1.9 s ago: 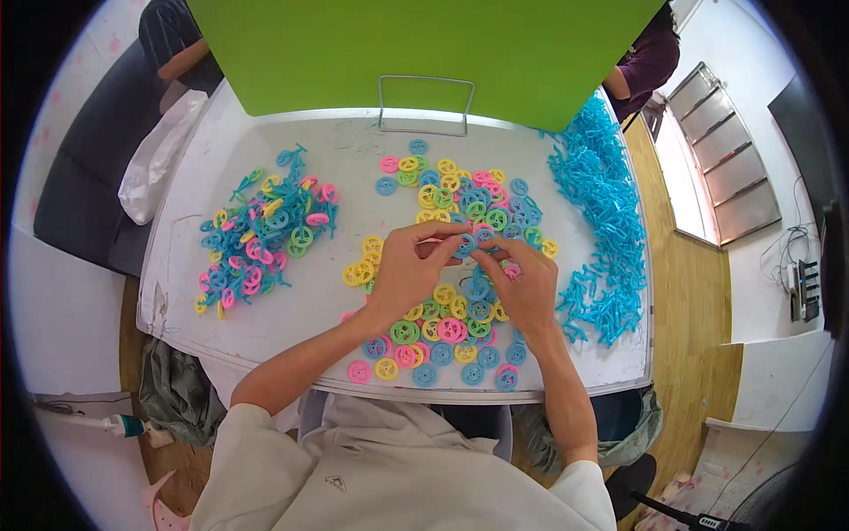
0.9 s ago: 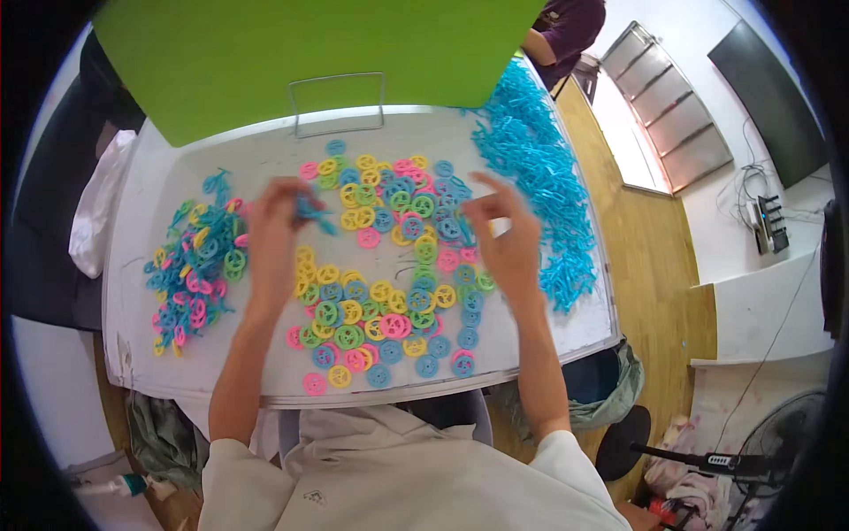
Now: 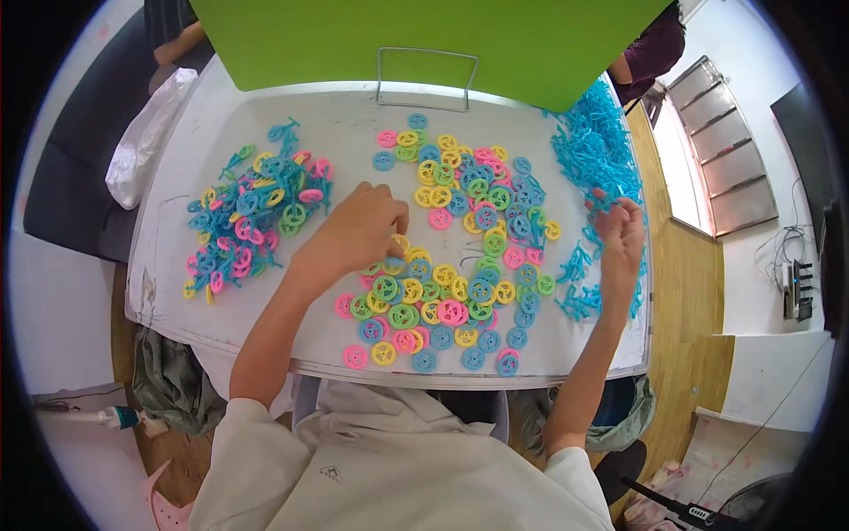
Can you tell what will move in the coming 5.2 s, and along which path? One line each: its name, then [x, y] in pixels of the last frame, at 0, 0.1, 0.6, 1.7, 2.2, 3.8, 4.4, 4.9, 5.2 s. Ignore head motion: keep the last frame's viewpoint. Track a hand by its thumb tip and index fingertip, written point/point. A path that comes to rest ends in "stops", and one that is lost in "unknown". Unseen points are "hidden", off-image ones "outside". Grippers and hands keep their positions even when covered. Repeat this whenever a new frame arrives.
blue plastic axle piece: [604, 203] [575, 206] [498, 236] [503, 228] [497, 226] [494, 235] [491, 227] stops
yellow plastic wheel: [399, 244] [412, 241] [465, 226] [475, 227] [468, 225] hidden hidden hidden hidden
left hand: [396, 245]/[397, 225] [418, 234]/[417, 216] [471, 222]/[465, 222] [460, 225]/[473, 216] [453, 222]/[462, 215] [453, 228]/[449, 223] [460, 220]/[467, 213] [460, 222]/[463, 211] [458, 212]/[461, 206]
right hand: [612, 206]/[611, 201] [590, 203]/[591, 196] [490, 244]/[496, 219] [494, 232]/[493, 223] [491, 230]/[497, 221] [474, 234]/[476, 229] [485, 232]/[486, 221] stops

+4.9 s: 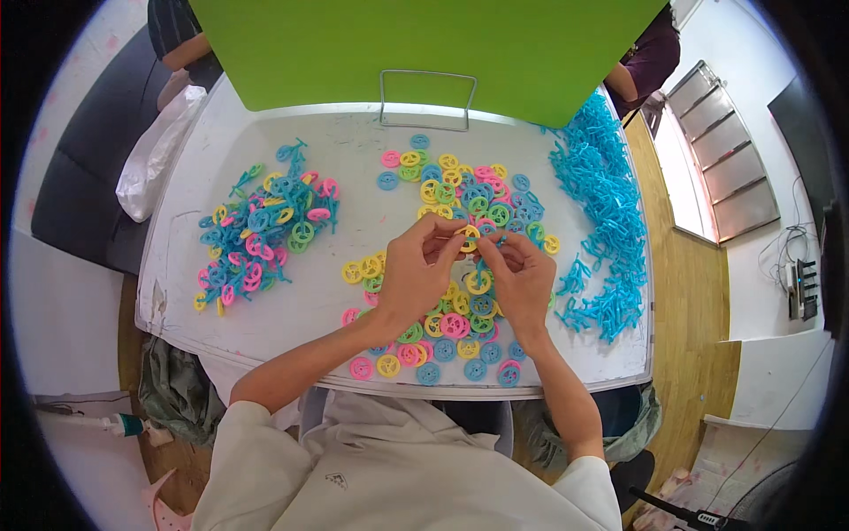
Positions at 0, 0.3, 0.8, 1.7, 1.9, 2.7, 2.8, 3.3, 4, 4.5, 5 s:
yellow plastic wheel: [467, 239] [469, 238] [393, 223] [265, 204] stops
blue plastic axle piece: hidden hidden hidden [524, 232] [499, 240] [481, 247] [478, 248] [493, 239] [493, 239] [501, 233] [524, 229]
blue plastic wheel: [387, 181] [387, 181] [387, 181] [387, 181] [387, 181] [387, 181] [387, 181] [387, 181] [387, 181] [387, 181] [414, 205]
left hand: [461, 238]/[464, 227] [459, 229]/[462, 222] [297, 148]/[304, 141] [417, 256]/[419, 243] [455, 239]/[447, 231] [448, 235]/[439, 232] [447, 236]/[439, 234] [449, 242]/[467, 228] [448, 240]/[463, 228] [468, 255]/[485, 241] [398, 206]/[403, 185]
right hand: [482, 244]/[485, 239] [482, 250]/[486, 235] [577, 260]/[591, 255] [520, 242]/[524, 230] [502, 249]/[504, 236] [489, 253]/[487, 244] [488, 254]/[486, 246] [494, 238]/[485, 243] [484, 244]/[493, 241] [511, 230]/[497, 216] [508, 234]/[497, 226]

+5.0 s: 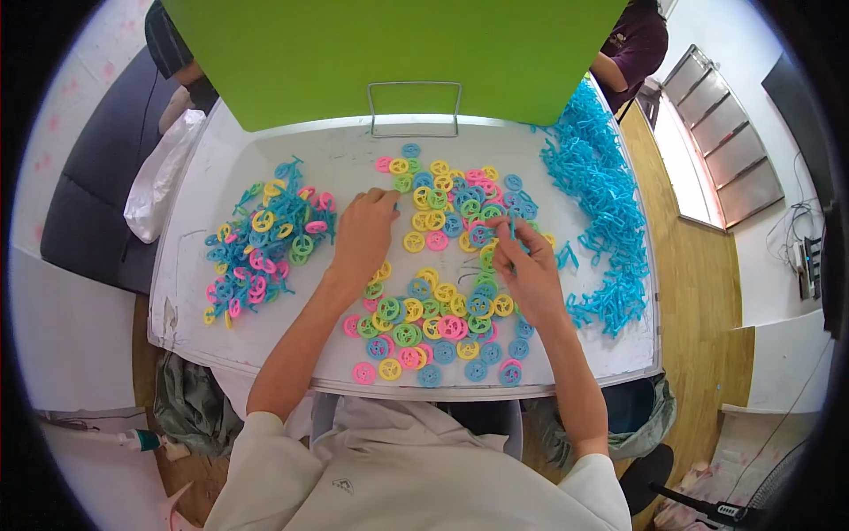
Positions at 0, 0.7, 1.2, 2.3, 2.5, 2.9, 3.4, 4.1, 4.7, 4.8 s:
blue plastic axle piece: [513, 228] [478, 246] [473, 241] [476, 243] [475, 244] [467, 248] hidden hidden hidden hidden
blue plastic wheel: [407, 214] [446, 249] [450, 243] [454, 248] [453, 248] [448, 247] hidden hidden hidden hidden
blue plastic axle piece: [566, 256] [566, 256] [566, 256] [566, 256] [566, 256] [566, 256] [562, 254] [513, 232] [480, 254] [486, 250]
left hand: [392, 215]/[395, 194] [450, 244]/[447, 239] [448, 240]/[450, 231] [445, 242]/[455, 231] [447, 242]/[456, 233] [438, 228]/[449, 224] [317, 196]/[323, 196] [444, 238]/[442, 230] [444, 243]/[447, 245] [442, 244]/[455, 239]
right hand: [497, 234]/[487, 227] [464, 255]/[468, 251] [466, 248]/[461, 238] [471, 251]/[472, 241] [470, 253]/[473, 243] [472, 260]/[471, 242] [566, 265]/[578, 243] [518, 239]/[516, 228] [488, 261]/[482, 251] [485, 257]/[482, 248]

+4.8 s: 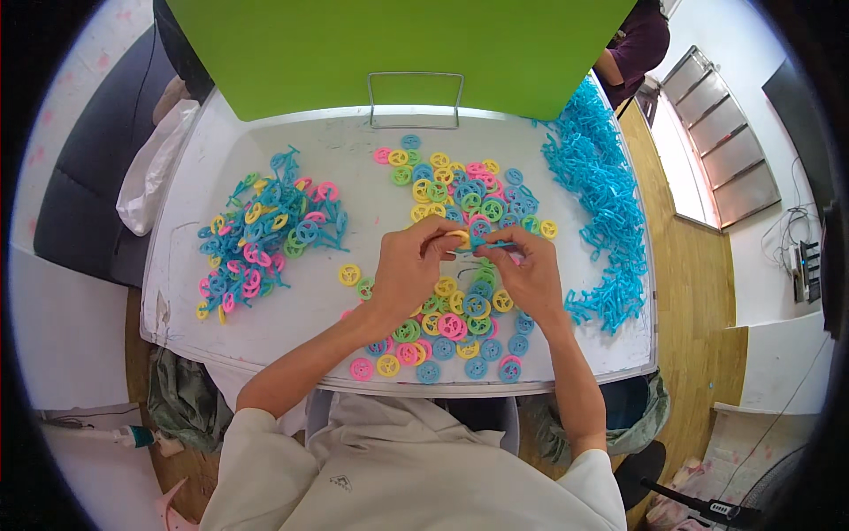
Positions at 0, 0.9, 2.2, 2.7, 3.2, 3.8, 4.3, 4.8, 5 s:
blue plastic axle piece: [487, 244] [490, 240] [505, 246] [491, 238] [484, 238] [481, 234] [483, 236] [337, 182] hidden
yellow plastic wheel: hidden hidden [453, 227] [458, 239] [451, 242] [459, 232] [461, 231] [320, 161] [253, 151]
left hand: [442, 238]/[455, 232] [451, 238]/[461, 231] [456, 227]/[452, 224] [458, 241]/[456, 233] [447, 241]/[449, 237] [451, 232]/[457, 221] [452, 233]/[455, 224] [316, 153]/[328, 149] [246, 150]/[253, 134]
right hand: [485, 252]/[483, 242] [479, 243]/[477, 243] [478, 242]/[479, 224] [471, 252]/[480, 225] [462, 253]/[471, 222] [476, 242]/[477, 229] [473, 240]/[478, 227] [548, 214]/[560, 191] [593, 238]/[604, 228]

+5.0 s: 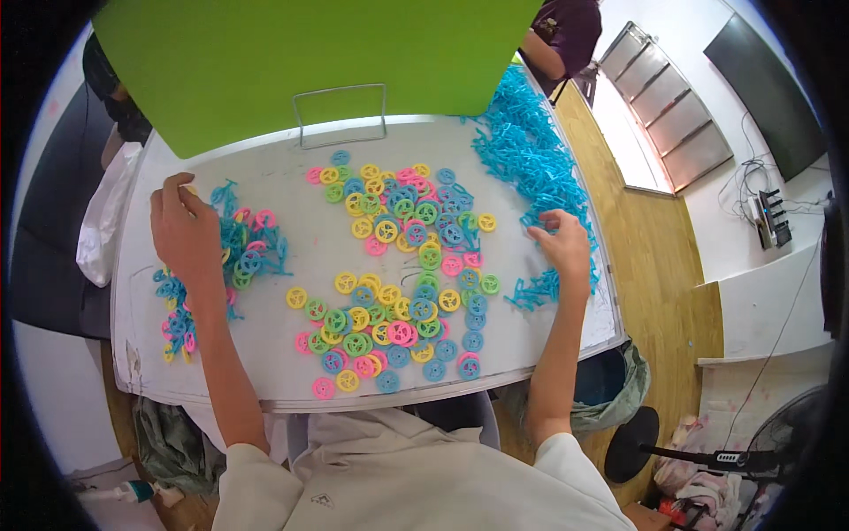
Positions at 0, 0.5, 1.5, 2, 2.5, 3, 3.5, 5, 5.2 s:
blue plastic axle piece: hidden [521, 219] [465, 222] [422, 245] [418, 239] [419, 255] [429, 245] [471, 220] [451, 230]
yellow plastic wheel: hidden hidden [385, 237] [382, 233] [381, 232] [387, 249] [399, 247] hidden hidden
yellow plastic wheel: hidden hidden hidden hidden hidden hidden hidden [405, 288] [397, 243]
left hand: [183, 191]/[188, 174] [358, 260]/[357, 250] [379, 231]/[378, 234] [375, 224]/[379, 228] [377, 227]/[380, 229] [386, 242]/[381, 242] [382, 244]/[395, 234] [404, 290]/[399, 270] [397, 243]/[393, 238]
right hand: [536, 223]/[546, 211] [525, 223]/[537, 219] [475, 218]/[473, 209] [429, 251]/[425, 233] [427, 252]/[422, 232] [430, 258]/[420, 248] [415, 252]/[411, 244] [454, 217]/[441, 204] [431, 231]/[427, 223]

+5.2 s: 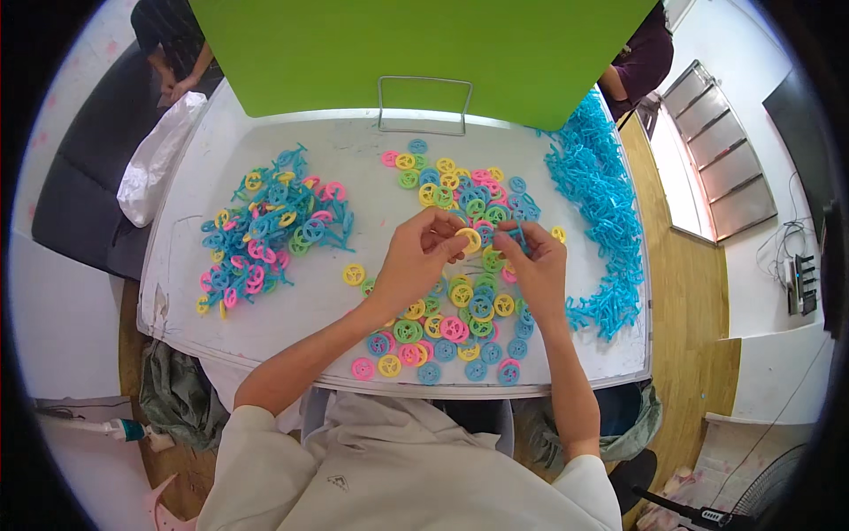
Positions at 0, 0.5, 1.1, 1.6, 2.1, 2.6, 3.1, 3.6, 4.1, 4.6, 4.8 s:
blue plastic axle piece: [519, 238] [490, 253] [477, 244] [486, 246] [487, 247] [469, 249] hidden hidden hidden hidden hidden
blue plastic axle piece: hidden hidden hidden hidden hidden hidden hidden [595, 233] [563, 218] [482, 255] [473, 261]
yellow plastic wheel: [353, 273] [353, 273] [353, 273] [353, 273] [353, 273] [353, 273] [353, 273] [353, 273] [401, 258] [457, 240] [451, 243]
left hand: [467, 240]/[463, 234] [454, 242]/[452, 235] [451, 233]/[451, 228] [456, 239]/[470, 225] [456, 239]/[469, 226] [446, 219]/[459, 214] [264, 157]/[270, 146] [394, 225]/[396, 213] [362, 273]/[364, 255] [456, 230]/[450, 233] [452, 234]/[446, 234]
right hand: [500, 235]/[496, 226] [469, 251]/[474, 244] [474, 252]/[478, 234] [478, 251]/[478, 243] [475, 249]/[475, 244] [479, 251]/[479, 234] [601, 233]/[614, 223] [583, 222]/[596, 218] [555, 229]/[560, 223] [499, 261]/[487, 243] [491, 269]/[475, 250]

